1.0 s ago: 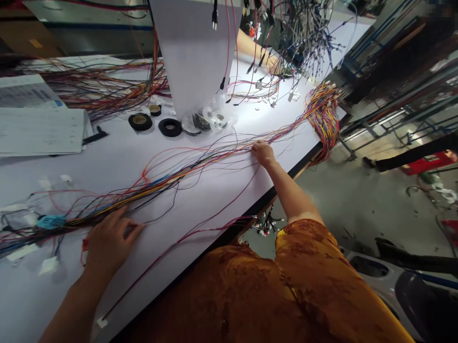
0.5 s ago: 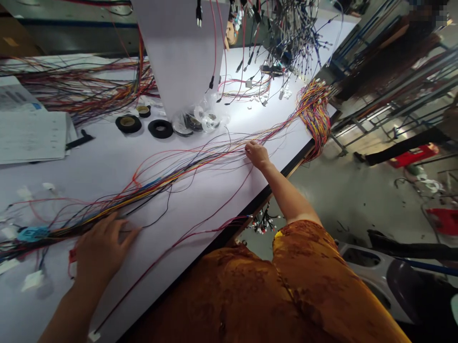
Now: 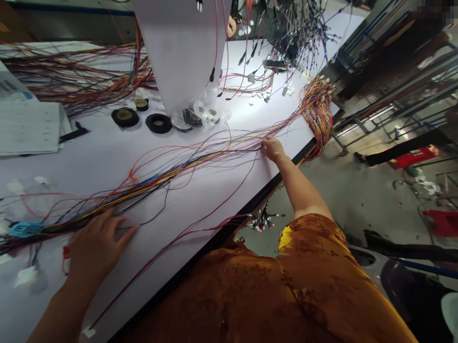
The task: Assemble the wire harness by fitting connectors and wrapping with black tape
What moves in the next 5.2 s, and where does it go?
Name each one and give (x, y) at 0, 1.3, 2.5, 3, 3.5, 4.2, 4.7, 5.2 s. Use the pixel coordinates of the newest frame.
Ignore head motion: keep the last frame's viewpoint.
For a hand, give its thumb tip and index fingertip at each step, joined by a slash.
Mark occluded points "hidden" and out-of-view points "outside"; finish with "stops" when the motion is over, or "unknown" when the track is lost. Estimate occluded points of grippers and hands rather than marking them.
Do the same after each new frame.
long multicolored wire harness: (175, 171) (158, 161) (158, 149) (165, 148) (166, 144) (168, 140) (160, 144) (159, 147)
branched black wire bundle: hidden (229, 155) (244, 145) (224, 148) (240, 151) (245, 143) (278, 139) (321, 134)
red wires with white connector: (179, 236) (179, 236) (179, 236) (179, 236) (179, 236) (179, 236) (179, 236) (169, 230)
left hand: (135, 225)/(125, 221) (82, 210)/(45, 182) (34, 196)/(53, 183) (107, 193)/(91, 169) unknown
right hand: (263, 149)/(260, 147) (228, 158)/(226, 157) (249, 152)/(248, 150) (231, 155)/(231, 151) (252, 160)/(253, 157) (257, 151)/(258, 149) unknown

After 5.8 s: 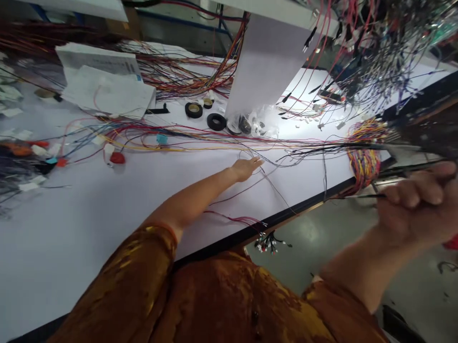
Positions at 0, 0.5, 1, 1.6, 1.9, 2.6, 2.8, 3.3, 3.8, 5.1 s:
branched black wire bundle: (372, 171) (316, 192) (256, 214) (207, 196) (204, 192) (212, 190) (210, 197) (220, 186) (218, 186) (198, 185)
left hand: (250, 171)/(263, 163) (201, 131)/(197, 133) (217, 234)/(237, 205) (133, 204)/(143, 201) (127, 206)/(137, 201) (207, 195)/(206, 196) (186, 197)/(187, 188) (118, 213)/(113, 207) (108, 215)/(115, 212) (84, 239)/(95, 227)

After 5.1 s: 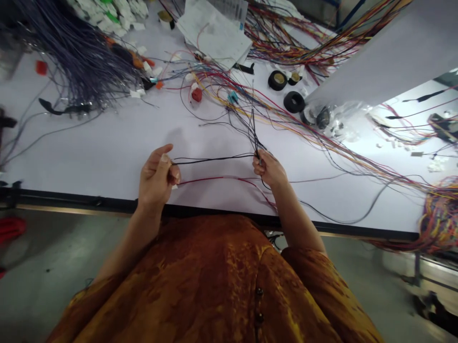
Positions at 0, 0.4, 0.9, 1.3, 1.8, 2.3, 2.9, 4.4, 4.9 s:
left hand: (169, 152)/(174, 148) (161, 136)/(166, 132) (170, 130)/(176, 127) (166, 135)/(174, 134) (230, 145)/(230, 146) (230, 151)/(231, 158) (227, 148)/(227, 153) (232, 149)/(233, 156) (234, 145)/(232, 147)
right hand: (258, 150)/(259, 157) (251, 161)/(251, 160) (258, 148)/(254, 156) (256, 148)/(251, 156) (249, 154)/(246, 162) (254, 150)/(250, 159) (252, 154)/(248, 162) (256, 152)/(254, 157) (247, 158)/(250, 160)

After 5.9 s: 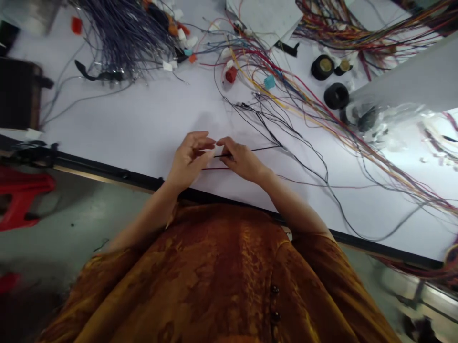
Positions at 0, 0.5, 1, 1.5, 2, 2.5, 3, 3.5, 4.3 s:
branched black wire bundle: (286, 148) (271, 144) (273, 139) (280, 149) (286, 155) (287, 156) (303, 154) (295, 160) (299, 170)
red wires with white connector: (218, 169) (217, 165) (264, 170) (261, 183) (248, 173) (257, 166) (259, 194) (259, 177) (262, 175)
left hand: (215, 157)/(211, 140) (191, 154)/(195, 156) (191, 138)/(195, 154) (199, 152)/(202, 156) (194, 149)/(193, 146) (191, 144)/(190, 144) (204, 150)/(201, 149) (197, 143)/(193, 139) (202, 145)/(196, 141)
right hand: (224, 158)/(218, 147) (206, 157)/(209, 161) (210, 154)/(213, 161) (200, 161)/(202, 167) (267, 181)/(264, 182) (290, 171)/(285, 165) (305, 166)/(297, 161) (293, 192)/(298, 182) (352, 202)/(347, 199)

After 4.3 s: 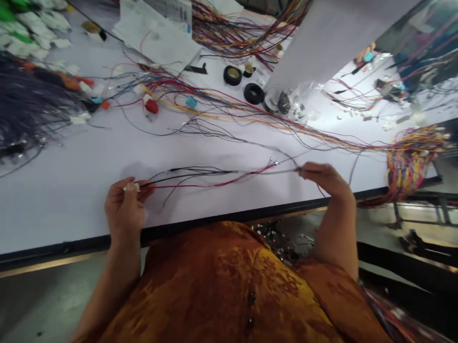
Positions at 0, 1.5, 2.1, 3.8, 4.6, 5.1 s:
branched black wire bundle: (233, 170) (224, 175) (227, 184) (221, 181) stops
red wires with white connector: (211, 185) (200, 188) (218, 188) (201, 197) stops
pink-red wire bundle with white tags: hidden hidden hidden (275, 94) (205, 175) (210, 178)
left hand: (139, 183)/(135, 181) (151, 198)/(152, 188) (172, 204)/(182, 195) (192, 99)/(192, 93) (129, 112)/(163, 121) (63, 147)/(109, 152)
right hand: (296, 173)/(293, 172) (220, 179)/(225, 161) (257, 125)/(253, 125) (265, 84)/(257, 90) (210, 181)/(204, 186) (218, 174)/(219, 177)

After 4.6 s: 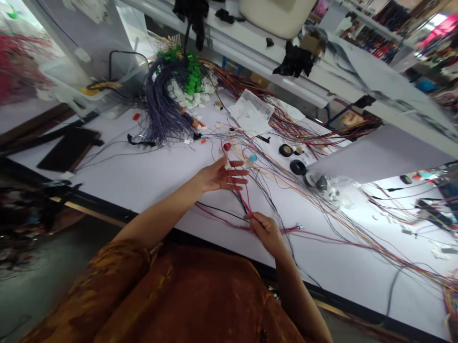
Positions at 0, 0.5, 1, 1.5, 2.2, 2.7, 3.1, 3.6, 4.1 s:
red wires with white connector: (236, 226) (236, 226) (236, 226) (253, 229) (252, 222) (251, 223) (258, 226) (241, 220) (239, 219)
pink-red wire bundle with white tags: (250, 212) (260, 217) (283, 200) (263, 195) (262, 194) (262, 195) (266, 200) (263, 208) (262, 223)
left hand: (230, 155)/(241, 165) (214, 167)/(220, 175) (204, 200)/(201, 201) (190, 202)/(190, 196) (192, 193)/(194, 192) (192, 199)/(190, 195) (194, 203)/(191, 199) (189, 198)/(186, 194) (191, 197)/(187, 193)
right hand: (250, 218)/(242, 219) (261, 216)/(258, 219) (279, 194)/(280, 195) (202, 195)/(202, 198) (203, 197)/(205, 205) (199, 198)/(200, 204) (214, 200)/(215, 204) (265, 212)/(265, 209) (271, 229)/(270, 226)

